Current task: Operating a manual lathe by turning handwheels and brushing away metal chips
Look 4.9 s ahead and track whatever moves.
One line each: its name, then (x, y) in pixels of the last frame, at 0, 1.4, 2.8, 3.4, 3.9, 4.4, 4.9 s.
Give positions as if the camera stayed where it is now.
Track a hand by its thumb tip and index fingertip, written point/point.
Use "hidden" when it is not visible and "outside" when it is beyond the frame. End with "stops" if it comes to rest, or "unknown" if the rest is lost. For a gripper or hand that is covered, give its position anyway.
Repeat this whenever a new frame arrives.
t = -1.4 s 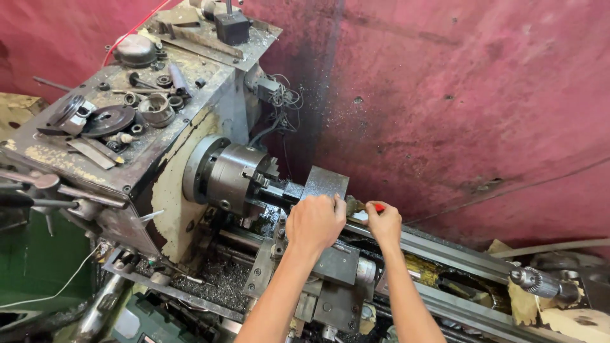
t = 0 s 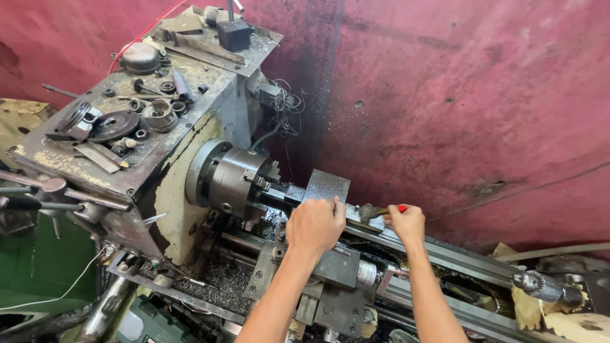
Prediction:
small red-handled brush: (383, 211) (360, 198) (358, 198) (359, 200) (357, 197) (358, 203) (360, 194)
right hand: (390, 208)/(388, 214) (362, 195)/(362, 200) (362, 195)/(361, 202) (359, 196)/(360, 205) (358, 194)/(358, 200) (357, 198)/(359, 204) (361, 191)/(360, 196)

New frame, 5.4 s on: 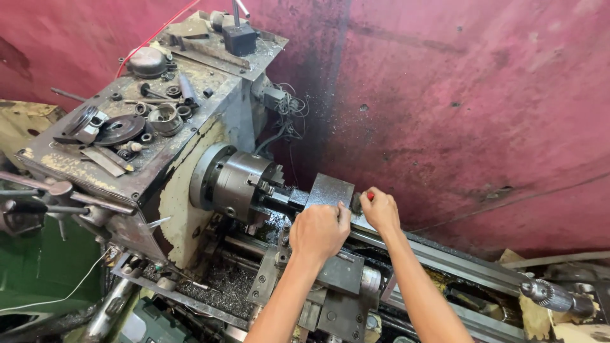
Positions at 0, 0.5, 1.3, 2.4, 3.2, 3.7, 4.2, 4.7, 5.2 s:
small red-handled brush: (363, 199) (360, 201) (385, 214) (379, 213) (397, 212) (384, 213) (384, 223) (392, 227) (416, 228)
right hand: (364, 194)/(364, 198) (360, 198)/(360, 202) (381, 210)/(382, 216) (387, 210)/(383, 211) (400, 211)/(397, 211) (390, 213)/(387, 212) (391, 221)/(387, 219) (398, 223)/(396, 222) (411, 224)/(413, 229)

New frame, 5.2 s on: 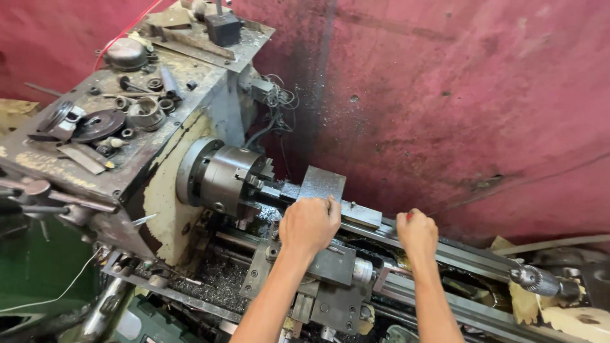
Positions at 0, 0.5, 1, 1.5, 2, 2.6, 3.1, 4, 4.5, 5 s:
small red-handled brush: (408, 218) (398, 212) (390, 208) (387, 215) (392, 217) (377, 214) (379, 208) (381, 207) (376, 210) (384, 212)
right hand: (403, 215)/(405, 219) (398, 209)/(399, 213) (393, 205)/(390, 205) (391, 211)/(389, 212) (396, 214)/(394, 215) (383, 211)/(380, 211) (386, 207)/(384, 206) (389, 203)/(387, 205) (383, 207)/(380, 208) (388, 209)/(385, 210)

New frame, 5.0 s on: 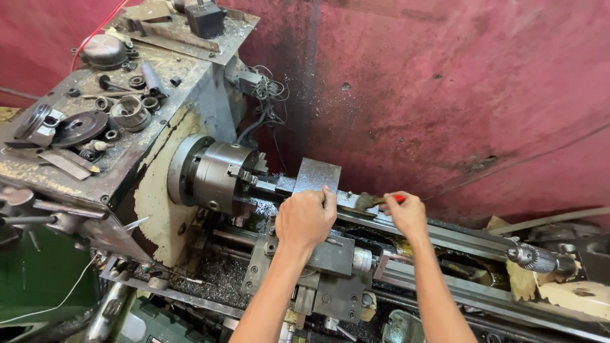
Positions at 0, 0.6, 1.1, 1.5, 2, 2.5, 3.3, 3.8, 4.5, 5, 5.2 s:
small red-handled brush: (381, 200) (378, 200) (396, 203) (386, 203) (373, 202) (371, 207) (388, 204) (372, 196) (379, 191) (393, 194) (374, 192)
right hand: (385, 197)/(382, 197) (383, 198)/(380, 198) (401, 199)/(399, 200) (389, 201)/(389, 204) (380, 199)/(379, 201) (376, 203)/(377, 206) (396, 201)/(394, 202) (380, 195)/(378, 195) (389, 188)/(389, 191) (396, 189)/(395, 193) (381, 188)/(379, 189)

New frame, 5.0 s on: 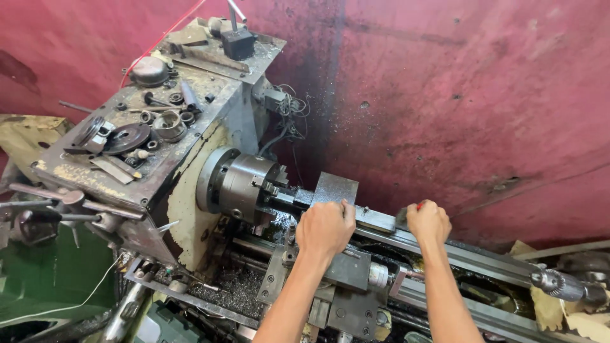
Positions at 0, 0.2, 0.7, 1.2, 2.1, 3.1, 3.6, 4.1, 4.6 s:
small red-handled brush: (410, 211) (390, 208) (395, 203) (406, 212) (396, 217) (405, 222) (390, 215) (416, 224) (381, 216)
right hand: (413, 205)/(412, 210) (398, 204)/(396, 206) (402, 203)/(401, 207) (409, 208)/(407, 213) (406, 212)/(404, 215) (413, 218)/(410, 221) (397, 211)/(395, 211) (422, 221)/(422, 225) (388, 214)/(388, 217)

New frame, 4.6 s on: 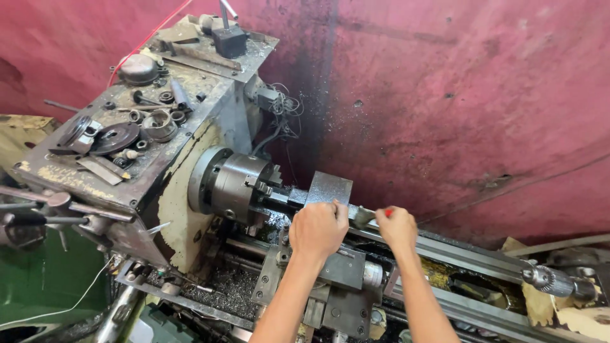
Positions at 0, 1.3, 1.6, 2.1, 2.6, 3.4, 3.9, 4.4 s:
small red-handled brush: (376, 214) (410, 215) (399, 213) (399, 211) (385, 209) (387, 203) (419, 208) (400, 209)
right hand: (383, 212)/(382, 216) (416, 212)/(414, 218) (404, 210)/(406, 216) (403, 208)/(405, 213) (390, 205)/(389, 207) (393, 200)/(392, 201) (415, 203)/(415, 211) (407, 201)/(406, 208)

